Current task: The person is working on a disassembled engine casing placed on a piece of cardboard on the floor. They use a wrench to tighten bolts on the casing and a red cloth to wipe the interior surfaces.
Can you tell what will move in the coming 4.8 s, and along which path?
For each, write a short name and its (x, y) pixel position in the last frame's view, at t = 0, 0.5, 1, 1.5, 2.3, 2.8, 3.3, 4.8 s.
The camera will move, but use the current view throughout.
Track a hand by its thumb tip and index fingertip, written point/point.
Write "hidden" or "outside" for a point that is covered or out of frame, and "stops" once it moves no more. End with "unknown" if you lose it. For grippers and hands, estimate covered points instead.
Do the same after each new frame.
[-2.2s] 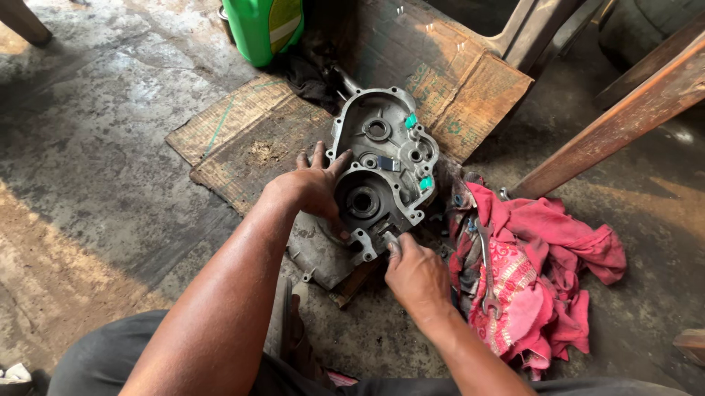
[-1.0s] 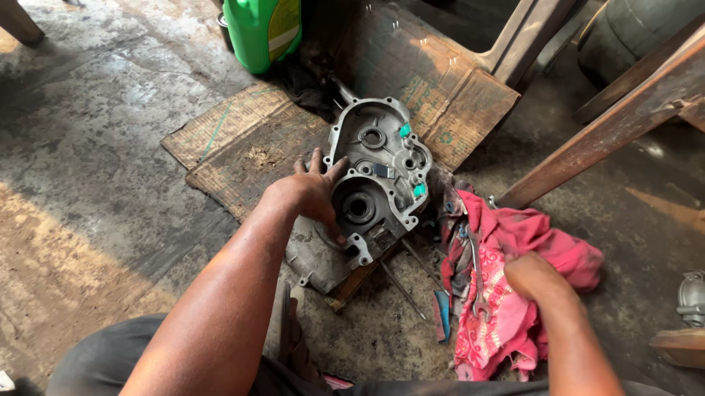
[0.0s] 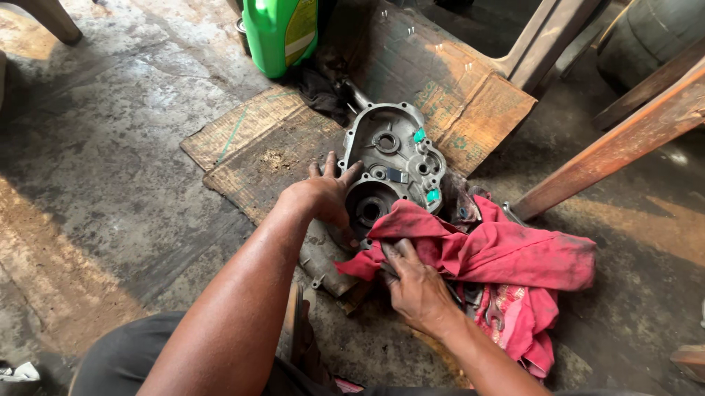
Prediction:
red cloth: (501, 264) (504, 263) (514, 270) (522, 274) (511, 268) (519, 273) stops
small metal scraper tool: hidden hidden hidden hidden hidden (417, 248) (398, 255) (396, 253)
right hand: (389, 276)/(380, 243) (386, 257)/(390, 238) (418, 275)/(421, 256) (423, 280)/(438, 279) (405, 278)/(390, 247) (410, 259)/(409, 260) (402, 257)/(404, 251) (402, 256)/(405, 247)

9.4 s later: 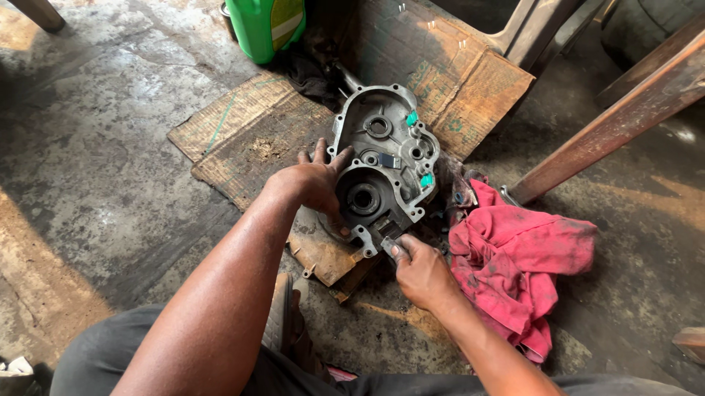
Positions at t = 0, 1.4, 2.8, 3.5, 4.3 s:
right hand: (396, 247)/(398, 246) (392, 245)/(394, 245) (402, 257)/(403, 252) (382, 259)/(387, 245) (380, 257)/(384, 243)

